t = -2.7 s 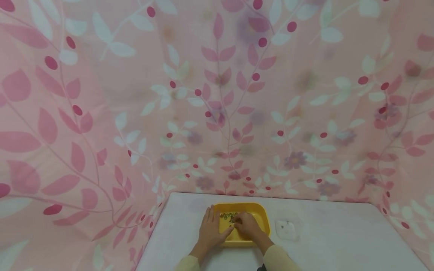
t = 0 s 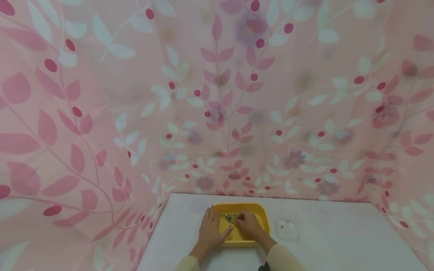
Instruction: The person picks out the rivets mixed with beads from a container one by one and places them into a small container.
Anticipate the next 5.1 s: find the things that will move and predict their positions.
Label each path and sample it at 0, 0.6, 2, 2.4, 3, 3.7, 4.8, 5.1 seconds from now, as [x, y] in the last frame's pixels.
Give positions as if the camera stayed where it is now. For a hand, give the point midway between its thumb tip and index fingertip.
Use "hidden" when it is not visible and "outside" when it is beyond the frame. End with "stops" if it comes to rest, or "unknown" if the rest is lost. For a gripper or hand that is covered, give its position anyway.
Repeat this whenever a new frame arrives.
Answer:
small metal rivet: [235, 220] [236, 213] [258, 204] [267, 204] [276, 205] [282, 209] [284, 212] [285, 213]
right hand: [234, 221] [234, 214] [256, 206] [266, 206] [276, 207] [282, 211] [283, 213] [284, 214]

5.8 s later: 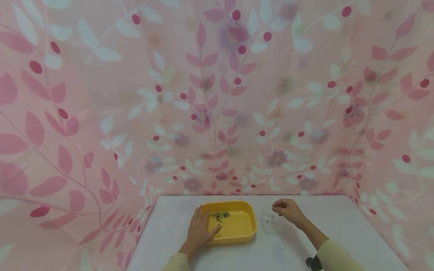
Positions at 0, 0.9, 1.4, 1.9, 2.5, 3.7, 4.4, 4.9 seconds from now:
right hand: [271, 209] [270, 216] [271, 217] [271, 216] [269, 220] [275, 201] [262, 206] [250, 211]

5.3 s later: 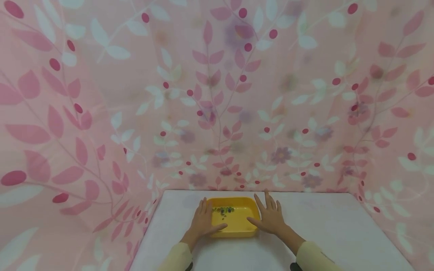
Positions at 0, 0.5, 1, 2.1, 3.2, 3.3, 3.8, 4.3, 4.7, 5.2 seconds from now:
right hand: [250, 208] [243, 209] [237, 209] [222, 209] [221, 219] [221, 218] [222, 219] [223, 220] stops

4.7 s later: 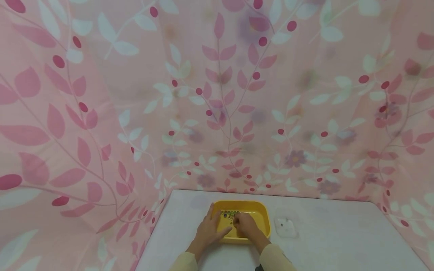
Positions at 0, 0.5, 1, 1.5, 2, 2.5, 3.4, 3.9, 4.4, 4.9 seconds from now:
small metal rivet: hidden hidden [231, 218] [233, 214] [236, 210] [243, 207] [261, 205] [272, 204] [280, 205] [285, 208]
right hand: [233, 227] [233, 228] [230, 221] [231, 216] [235, 211] [241, 209] [260, 207] [272, 206] [280, 206] [285, 209]

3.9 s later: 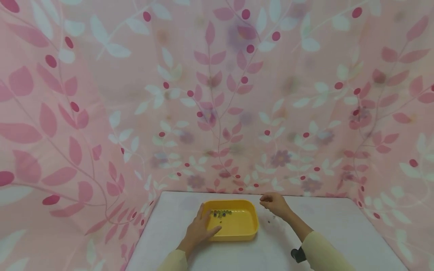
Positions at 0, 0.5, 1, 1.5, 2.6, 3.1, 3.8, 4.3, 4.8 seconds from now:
small metal rivet: [260, 202] [267, 202] [271, 205] [274, 207] [274, 210] [273, 212] [274, 214] [274, 214] hidden
right hand: [259, 203] [267, 203] [271, 206] [274, 208] [273, 211] [273, 213] stops

